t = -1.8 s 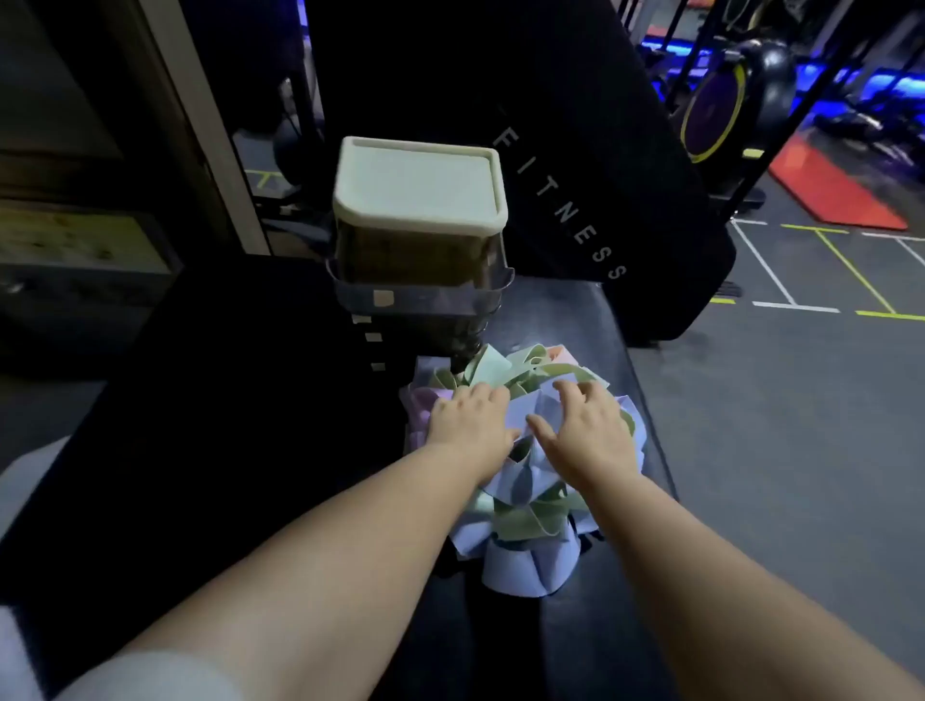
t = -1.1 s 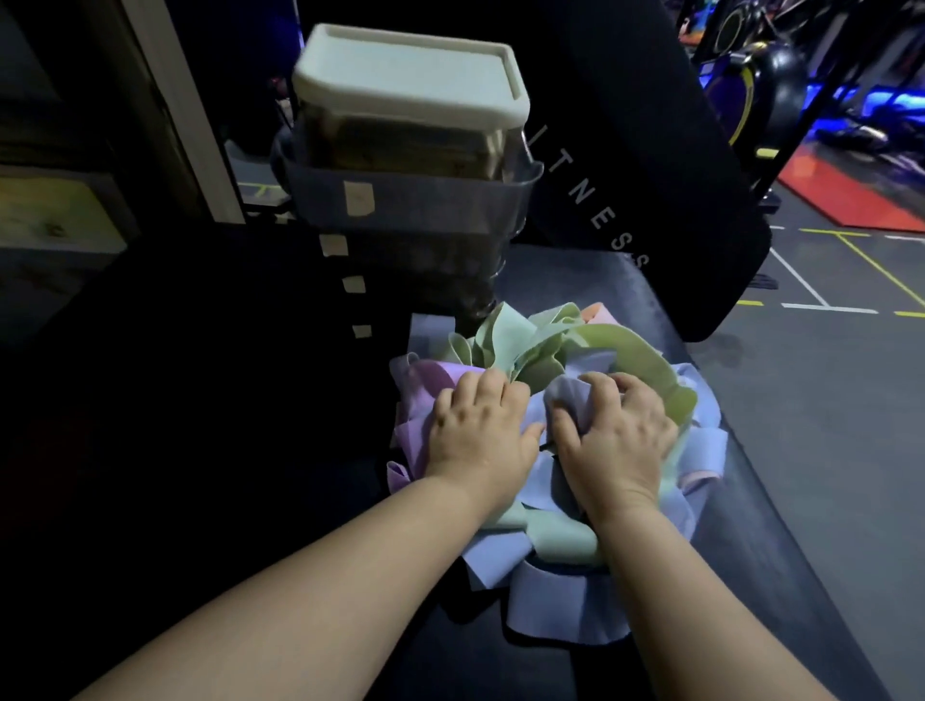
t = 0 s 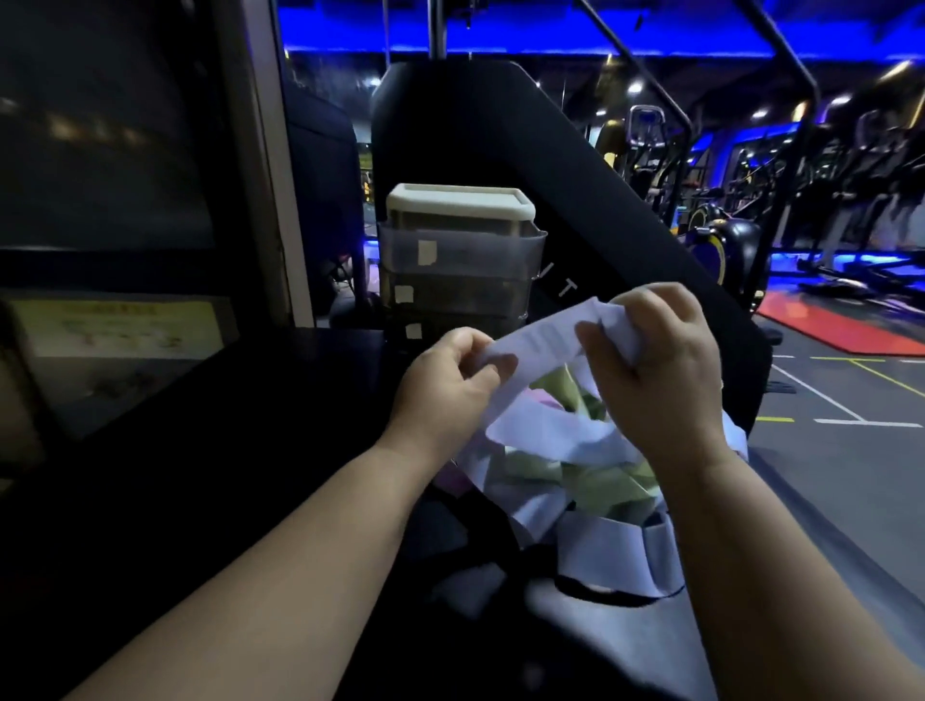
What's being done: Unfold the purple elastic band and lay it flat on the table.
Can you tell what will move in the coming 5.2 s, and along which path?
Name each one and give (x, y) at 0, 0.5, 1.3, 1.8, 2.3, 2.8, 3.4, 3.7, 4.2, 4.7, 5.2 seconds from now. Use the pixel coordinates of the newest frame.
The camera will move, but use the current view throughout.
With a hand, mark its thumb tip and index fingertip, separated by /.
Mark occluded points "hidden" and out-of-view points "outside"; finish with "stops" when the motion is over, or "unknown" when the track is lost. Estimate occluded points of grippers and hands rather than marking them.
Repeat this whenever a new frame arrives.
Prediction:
purple elastic band: (546, 347) (432, 338) (432, 417) (459, 427) (488, 417) (496, 408) (483, 380) (484, 404) (433, 436) (316, 507) (265, 529)
left hand: (510, 355)/(501, 365) (397, 337)/(390, 349) (394, 401)/(392, 410) (411, 417)/(406, 415) (378, 476)/(394, 464) (375, 422)/(371, 417) (355, 407)/(347, 395) (370, 430)/(371, 408) (304, 439)/(302, 411) (165, 593)/(155, 596) (134, 633)/(121, 622)
right hand: (592, 318)/(608, 319) (457, 325)/(481, 339) (466, 413)/(490, 412) (493, 383)/(484, 386) (595, 332)/(590, 328) (608, 348)/(582, 318) (612, 351)/(589, 335) (618, 350)/(596, 339) (533, 370)/(535, 319) (419, 406)/(403, 415) (339, 417)/(324, 408)

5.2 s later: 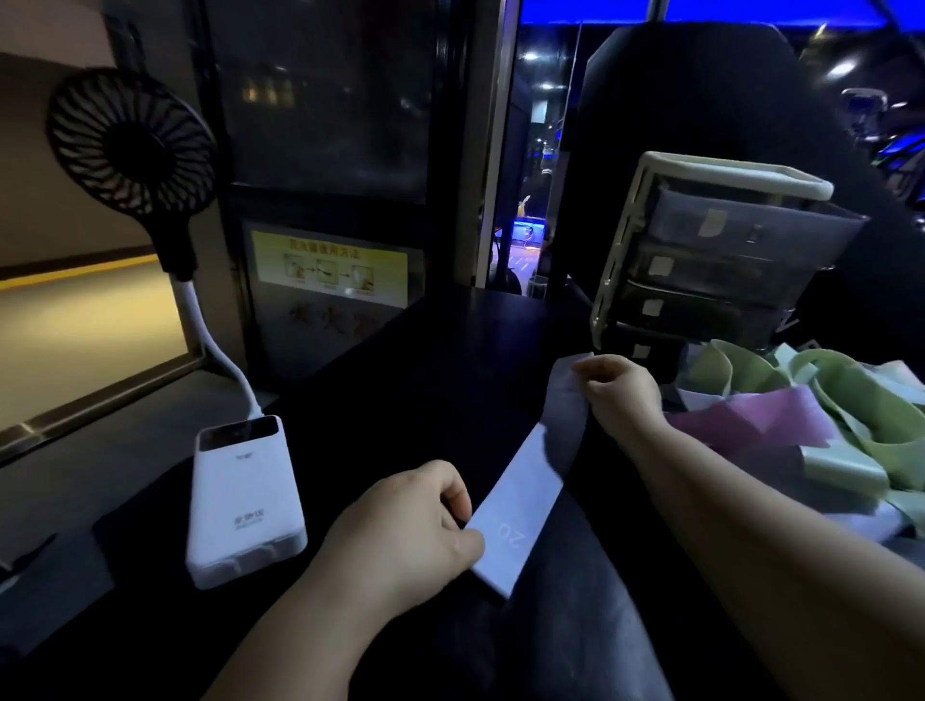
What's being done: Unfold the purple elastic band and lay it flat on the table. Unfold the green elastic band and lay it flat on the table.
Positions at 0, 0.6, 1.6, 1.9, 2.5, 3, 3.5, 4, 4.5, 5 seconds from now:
purple elastic band: (538, 470) (516, 468) (515, 478) (513, 479) (511, 473) (500, 454) stops
green elastic band: hidden hidden hidden hidden hidden hidden hidden outside (880, 419) (874, 401)
left hand: (473, 530)/(467, 517) (487, 540)/(480, 535) (501, 538)/(479, 543) (495, 540)/(471, 540) (505, 511)/(472, 520) (692, 464)/(663, 461) (859, 396)/(826, 369) (882, 435)/(872, 421) (872, 390)/(859, 408) (868, 356)/(850, 374)
right hand: (585, 381)/(570, 368) (539, 381)/(537, 376) (521, 396)/(528, 382) (521, 395)/(528, 383) (538, 400)/(539, 388) (732, 419)/(716, 401) (907, 404)/(891, 379) outside (893, 406)/(897, 407) (857, 415)/(851, 392)

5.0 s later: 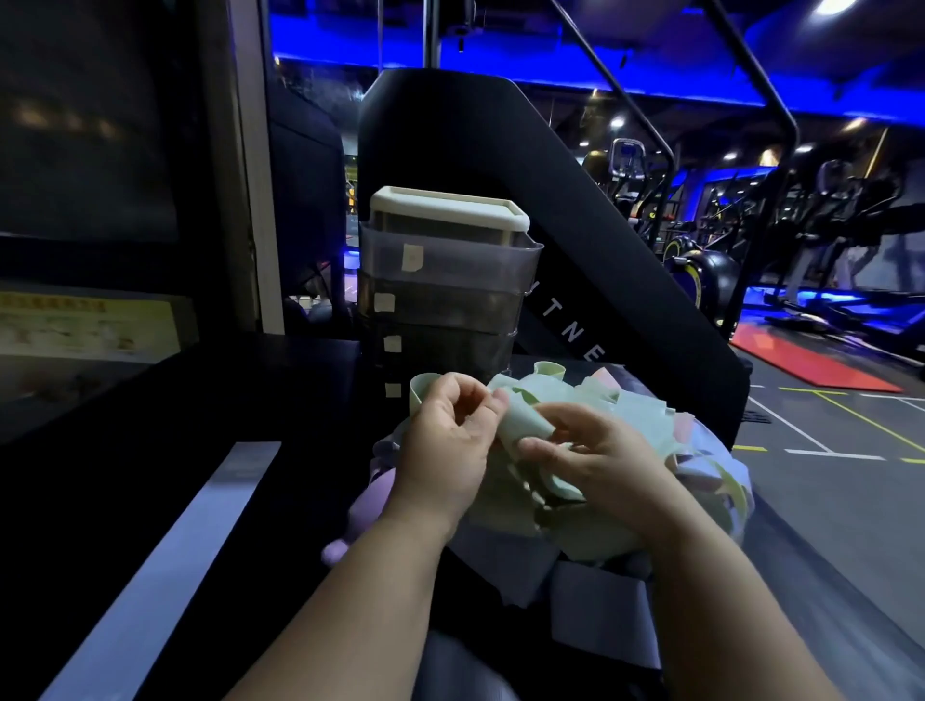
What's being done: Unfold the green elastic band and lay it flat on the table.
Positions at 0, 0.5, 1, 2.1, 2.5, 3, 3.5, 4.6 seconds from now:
green elastic band: (526, 426) (567, 391) (590, 395) (541, 401) (522, 386) (506, 389) (528, 373) (541, 416)
left hand: (509, 384)/(498, 404) (542, 412)/(528, 384) (566, 433)/(571, 389) (533, 420)/(489, 369) (515, 395)/(494, 379) (491, 352)/(472, 378) (464, 386)/(445, 365) (410, 374)/(405, 364)
right hand: (510, 444)/(516, 417) (603, 380)/(584, 371) (622, 365)/(593, 357) (582, 371)/(608, 376) (525, 407)/(550, 384) (525, 422)/(523, 410) (623, 364)/(610, 369) (728, 361)/(708, 375)

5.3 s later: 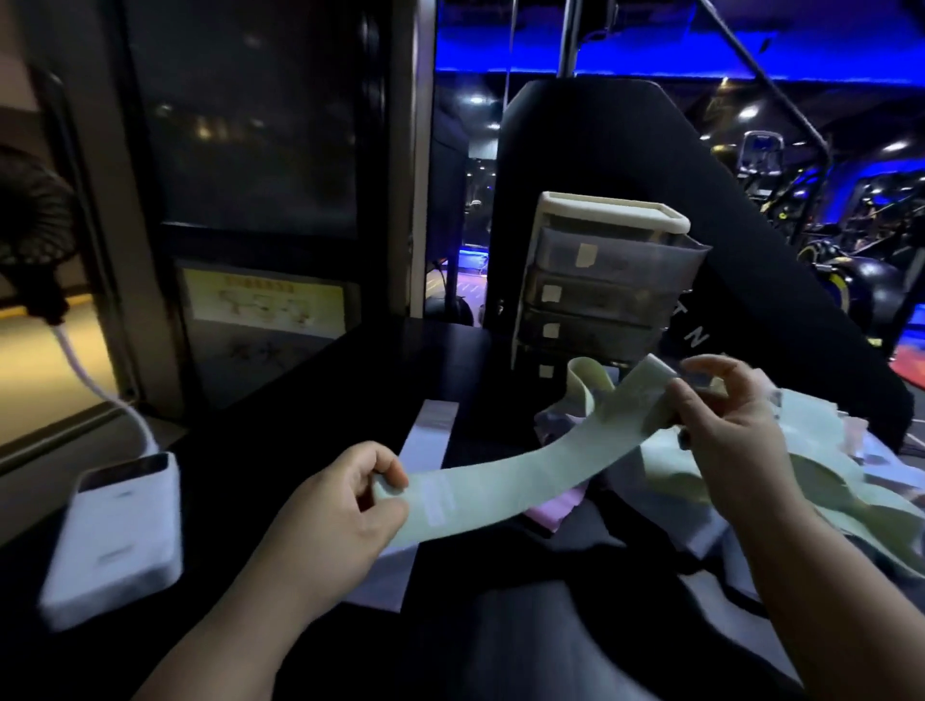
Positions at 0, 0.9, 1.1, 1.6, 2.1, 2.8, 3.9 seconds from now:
green elastic band: (535, 474) (372, 460) (354, 457) (340, 465) (342, 474) (344, 482) (337, 477)
left hand: (398, 497)/(402, 487) (286, 533)/(280, 538) (274, 528)/(270, 534) (272, 519)/(267, 525) (274, 522)/(272, 520) (279, 531)/(278, 528) (383, 494)/(375, 495)
right hand: (674, 377)/(678, 368) (430, 383)/(420, 349) (409, 390)/(410, 351) (394, 394)/(381, 396) (392, 404)/(385, 402) (394, 407)/(386, 404) (436, 417)/(431, 419)

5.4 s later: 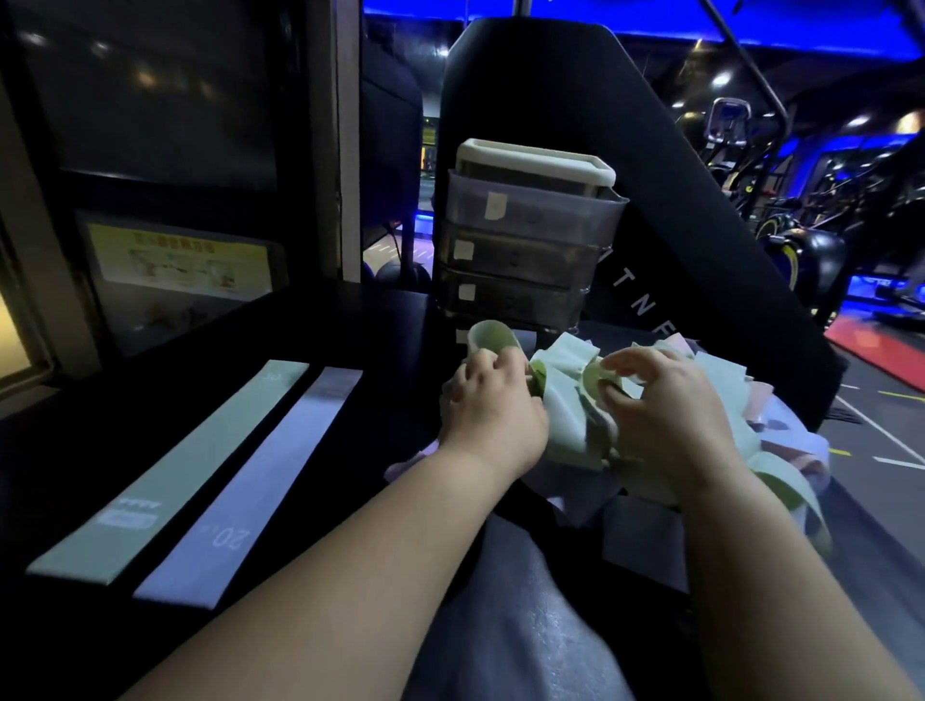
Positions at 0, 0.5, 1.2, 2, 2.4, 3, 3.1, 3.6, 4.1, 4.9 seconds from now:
green elastic band: (567, 419) (568, 423) (582, 401) (577, 407) (565, 400) (579, 369) (595, 357) (622, 343) (564, 354) (635, 359)
left hand: (531, 392)/(516, 366) (562, 397)/(542, 417) (565, 444)/(551, 448) (554, 404)/(552, 369) (550, 370)/(554, 370) (571, 384)/(562, 362) (573, 404)/(579, 380) (580, 380)/(574, 381) (551, 384)/(549, 370) (592, 411)/(585, 403)
right hand: (601, 382)/(599, 367) (604, 378)/(618, 360) (587, 350)/(576, 368) (571, 360)/(569, 354) (557, 363)/(590, 328) (591, 350)/(584, 348) (608, 332)/(604, 341) (662, 319)/(654, 308) (569, 333)/(575, 345) (661, 327)/(652, 302)

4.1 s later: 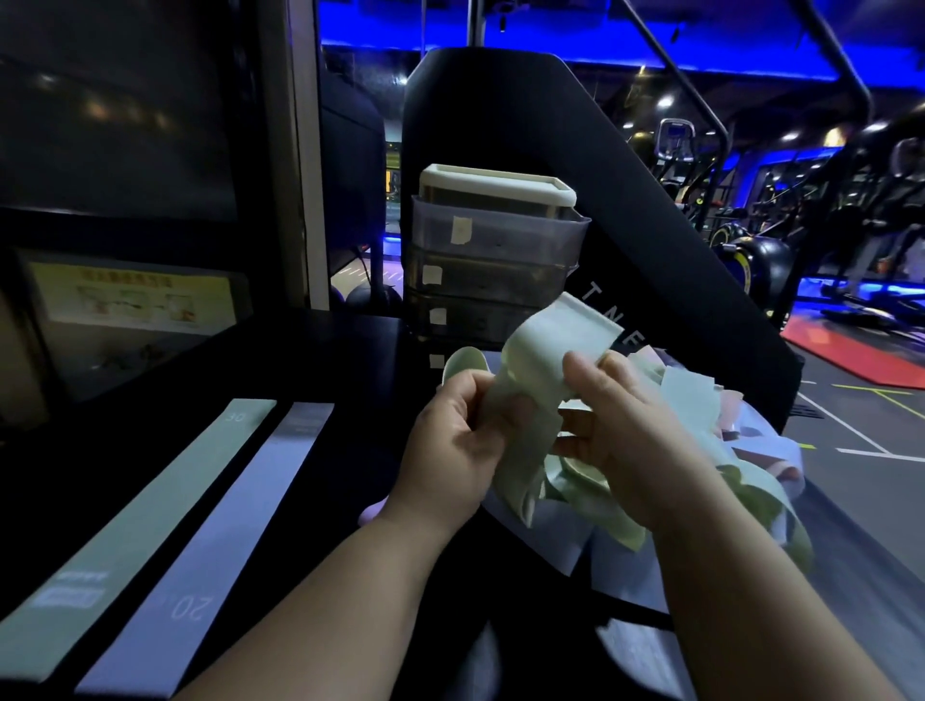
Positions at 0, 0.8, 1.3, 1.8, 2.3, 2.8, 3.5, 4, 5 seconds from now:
green elastic band: (538, 379) (608, 380) (630, 380) (637, 391) (647, 384) (644, 378) (628, 378) (630, 378) (597, 374)
left hand: (527, 409)/(524, 394) (570, 435)/(563, 426) (583, 458)/(565, 400) (574, 434)/(548, 483) (538, 463)/(545, 443) (490, 418)/(477, 410) (482, 413)/(490, 373) (454, 392)/(479, 375) (402, 388)/(425, 372)
right hand: (542, 357)/(548, 367) (632, 344)/(621, 320) (671, 339)/(672, 317) (687, 356)/(683, 345) (721, 362)/(731, 350) (719, 355)/(739, 353) (720, 355)/(734, 346) (754, 355)/(748, 341) (750, 361)/(730, 352)

